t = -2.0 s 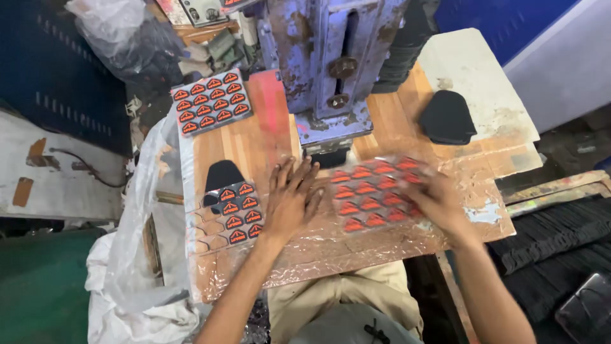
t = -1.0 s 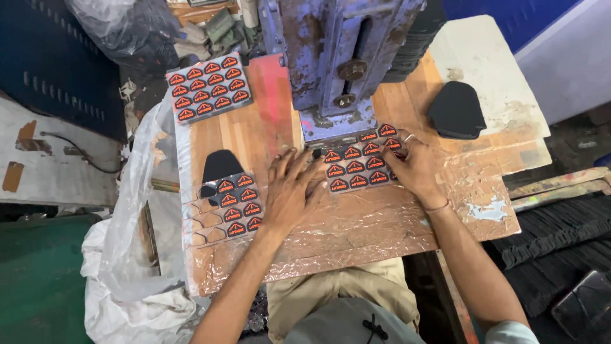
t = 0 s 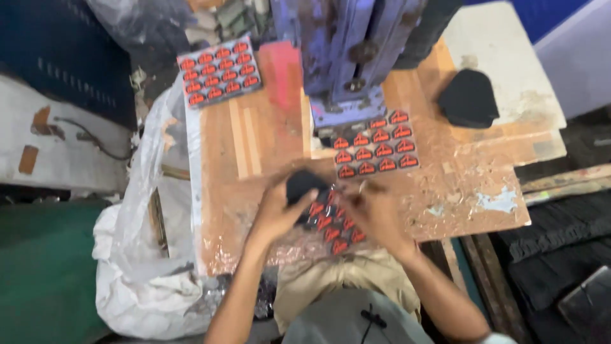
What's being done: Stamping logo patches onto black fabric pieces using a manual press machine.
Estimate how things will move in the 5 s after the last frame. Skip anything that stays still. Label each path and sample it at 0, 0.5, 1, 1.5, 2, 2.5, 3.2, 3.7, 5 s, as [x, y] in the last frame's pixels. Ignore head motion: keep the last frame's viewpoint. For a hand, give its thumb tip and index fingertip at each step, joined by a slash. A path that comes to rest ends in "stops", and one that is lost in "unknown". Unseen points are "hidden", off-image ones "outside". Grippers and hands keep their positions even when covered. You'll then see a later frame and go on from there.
clear sheet of orange logo patches, nearly full: [374, 147] [374, 147] [374, 147] [363, 150] [324, 182] [264, 202] [244, 203] stops
clear sheet of orange logo patches, half used: [331, 223] [313, 264] [426, 200] [451, 189] [459, 188] [459, 188] [459, 188] [484, 202] [338, 150]
black fabric piece: [306, 192] [315, 196] [188, 209] hidden hidden hidden hidden hidden hidden
black fabric piece: [330, 141] [330, 141] [330, 141] [318, 136] [282, 153] [225, 171] [216, 171] stops
black fabric piece: [469, 97] [469, 97] [469, 97] [469, 97] [458, 92] [350, 180] [344, 137] [343, 138] [337, 139]
left hand: [313, 191]/[310, 177] [319, 182]/[316, 176] [165, 211]/[157, 214] [326, 140]/[305, 106] [289, 181]/[285, 163] [230, 193]/[217, 177] [339, 176]/[328, 147] [337, 175]/[330, 145] [326, 171]/[326, 145]
right hand: [338, 201]/[339, 185] [319, 295]/[315, 292] [465, 177]/[468, 168] [477, 164]/[487, 152] [471, 125]/[469, 106] [360, 240]/[369, 201] [356, 169]/[362, 141] [516, 212]/[528, 204] [365, 151]/[369, 127]

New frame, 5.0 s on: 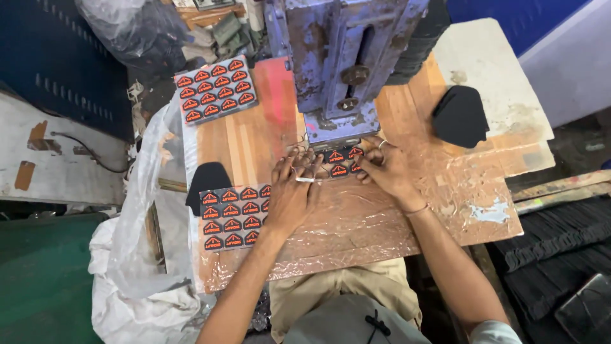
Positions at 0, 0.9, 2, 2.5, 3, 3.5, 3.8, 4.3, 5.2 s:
clear sheet of orange logo patches, nearly full: [236, 217] [231, 241] [439, 188] [438, 187] [460, 190] [460, 190] [460, 190] [460, 190] [410, 178]
clear sheet of orange logo patches, half used: [330, 161] [330, 153] [330, 153] [330, 153] [332, 159] [246, 200] [225, 202] stops
black fabric piece: [209, 186] [183, 226] [280, 201] hidden hidden hidden hidden hidden hidden
black fabric piece: [329, 156] [329, 156] [329, 156] [329, 156] [323, 149] [229, 178] [217, 181] stops
black fabric piece: [460, 116] [460, 116] [460, 116] [460, 116] [460, 116] [352, 185] [329, 151] [333, 147] [332, 147]
left hand: [319, 181]/[318, 156] [200, 238]/[187, 230] [280, 196]/[266, 166] [211, 190]/[167, 176] [329, 153]/[321, 129] [245, 200]/[214, 162] [299, 169]/[283, 135] [326, 180]/[317, 149] [324, 180]/[317, 153]
right hand: [358, 160]/[360, 136] [380, 221]/[380, 200] [465, 174]/[461, 172] [468, 175]/[476, 163] [459, 156]/[483, 123] [356, 245]/[363, 206] [340, 191]/[346, 150] [346, 180]/[348, 151] [436, 183]/[439, 178]

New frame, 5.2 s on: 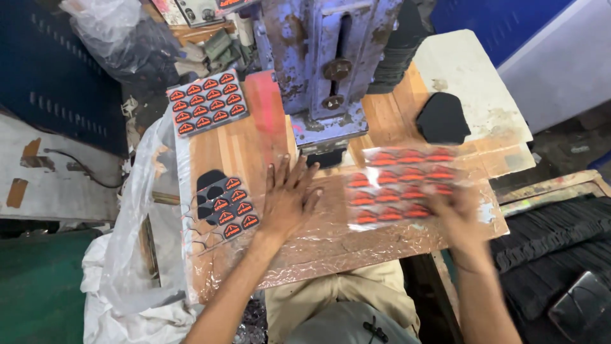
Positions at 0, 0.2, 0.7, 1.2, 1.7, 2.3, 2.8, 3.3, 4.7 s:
clear sheet of orange logo patches, nearly full: [401, 186] [349, 176] [352, 158] [356, 158] [225, 213] stops
clear sheet of orange logo patches, half used: [222, 214] [222, 214] [222, 214] [222, 214] [191, 236] [324, 222] [355, 272] [412, 205] [435, 198]
black fabric piece: [213, 194] [213, 194] [213, 194] [213, 194] [173, 216] [313, 215] [315, 215] hidden hidden
black fabric piece: [443, 118] [443, 118] [443, 118] [443, 118] [443, 118] [443, 118] [443, 118] [443, 118] [325, 168]
left hand: [318, 191]/[312, 166] [310, 194]/[311, 170] [314, 189]/[314, 165] [316, 189]/[316, 164] [190, 225]/[172, 217] [309, 190]/[318, 182] [321, 202]/[316, 197] [208, 204]/[188, 183] [289, 191]/[276, 160]
right hand: [427, 192]/[429, 188] [371, 179]/[372, 159] [373, 157]/[374, 147] [375, 159]/[376, 147] [404, 215]/[406, 191] [331, 204]/[328, 197] [380, 259]/[371, 263] [440, 190]/[445, 180] [338, 213]/[342, 174]

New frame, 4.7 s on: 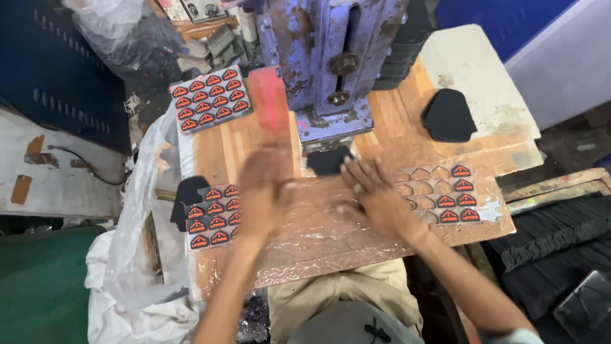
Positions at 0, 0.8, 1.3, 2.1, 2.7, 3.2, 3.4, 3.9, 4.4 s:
clear sheet of orange logo patches, nearly full: [216, 216] [216, 216] [216, 216] [216, 216] [216, 216] [216, 216] [219, 227] [334, 210] [385, 203]
clear sheet of orange logo patches, half used: [439, 196] [439, 196] [399, 186] [321, 147] stops
black fabric piece: [190, 201] [190, 201] [190, 201] [190, 201] [190, 201] [190, 201] [178, 211] [302, 193] [315, 206]
left hand: [291, 184]/[278, 153] [324, 185]/[314, 156] [323, 186]/[314, 157] [319, 182]/[314, 154] [319, 182]/[313, 156] [255, 188]/[230, 157] [195, 221]/[183, 216] [288, 197]/[268, 167] [316, 186]/[313, 192]
right hand: [342, 207]/[346, 168] [401, 193]/[416, 168] [425, 187]/[417, 184] [353, 148]/[355, 139] [353, 148]/[354, 158] [376, 180]/[379, 171] [391, 210]/[392, 192] [355, 204]/[349, 191] [370, 327]/[352, 333]

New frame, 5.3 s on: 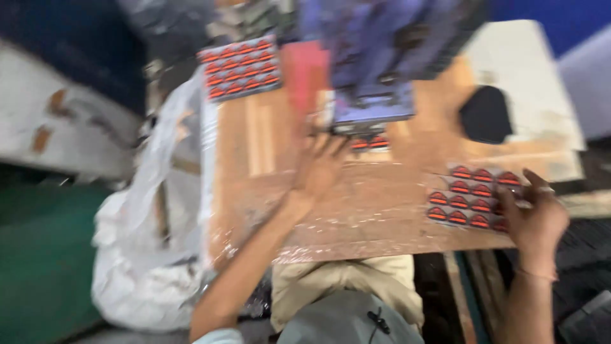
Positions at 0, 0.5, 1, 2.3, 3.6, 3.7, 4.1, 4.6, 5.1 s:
clear sheet of orange logo patches, nearly full: [470, 199] [468, 197] [468, 197] [453, 190] [381, 140] [377, 137] stops
clear sheet of orange logo patches, half used: [359, 141] [309, 174] [235, 179] [235, 179] [235, 179] [235, 179] [218, 216] [334, 214] [397, 211]
black fabric piece: [355, 142] [305, 166] [232, 173] [232, 173] [232, 173] [232, 173] [199, 213] [333, 208] [311, 192]
black fabric piece: [486, 115] [473, 112] [355, 158] [347, 146] [334, 150] stops
left hand: [339, 161]/[348, 142] [295, 207]/[304, 190] [310, 197]/[310, 181] [336, 178]/[331, 152] [333, 182]/[333, 157] [313, 178]/[300, 151] [219, 217]/[200, 205] [327, 182]/[326, 187] [335, 205]/[331, 191]
right hand: [505, 189]/[517, 175] [474, 147]/[476, 129] [356, 218]/[363, 177] [477, 199]/[491, 180] [399, 149]/[400, 131] [406, 158]/[409, 132] [400, 220]/[400, 191] [350, 194]/[344, 183] [433, 215]/[432, 214]

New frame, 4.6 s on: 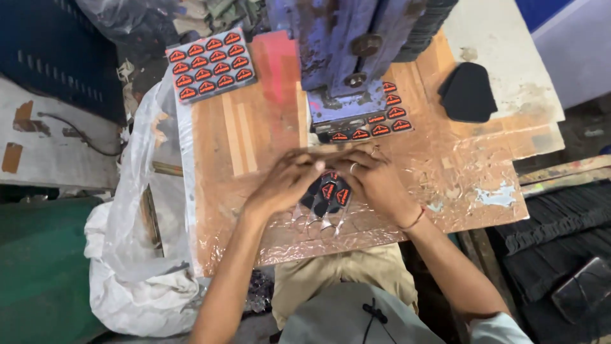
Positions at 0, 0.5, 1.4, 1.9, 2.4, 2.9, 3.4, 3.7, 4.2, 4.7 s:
clear sheet of orange logo patches, nearly full: [372, 122] [372, 122] [362, 107] [258, 171] [227, 178] stops
clear sheet of orange logo patches, half used: [325, 201] [390, 194] [460, 165] [460, 165] [460, 165] [460, 165] [500, 178] [334, 151] [329, 112] [327, 110]
black fabric piece: [325, 194] [301, 178] hidden hidden hidden hidden hidden hidden hidden hidden
black fabric piece: [327, 137] [327, 137] [312, 120] [217, 167] [189, 180] stops
black fabric piece: [468, 92] [468, 92] [468, 92] [473, 82] [339, 128] stops
left hand: [318, 166]/[318, 171] [327, 189]/[323, 175] [330, 120]/[315, 91] [231, 182]/[216, 171] [330, 157]/[315, 120] [334, 159]/[323, 129] [332, 158]/[325, 127] [329, 161]/[326, 140] [330, 158]/[323, 128] [332, 157]/[323, 125]
right hand: [342, 177]/[336, 166] [428, 195]/[427, 194] [477, 143]/[501, 119] [487, 116]/[497, 116] [347, 171]/[356, 127] [353, 154]/[356, 129] [538, 194]/[539, 188] [371, 170]/[363, 159] [365, 110]/[362, 111] [368, 117]/[368, 111]

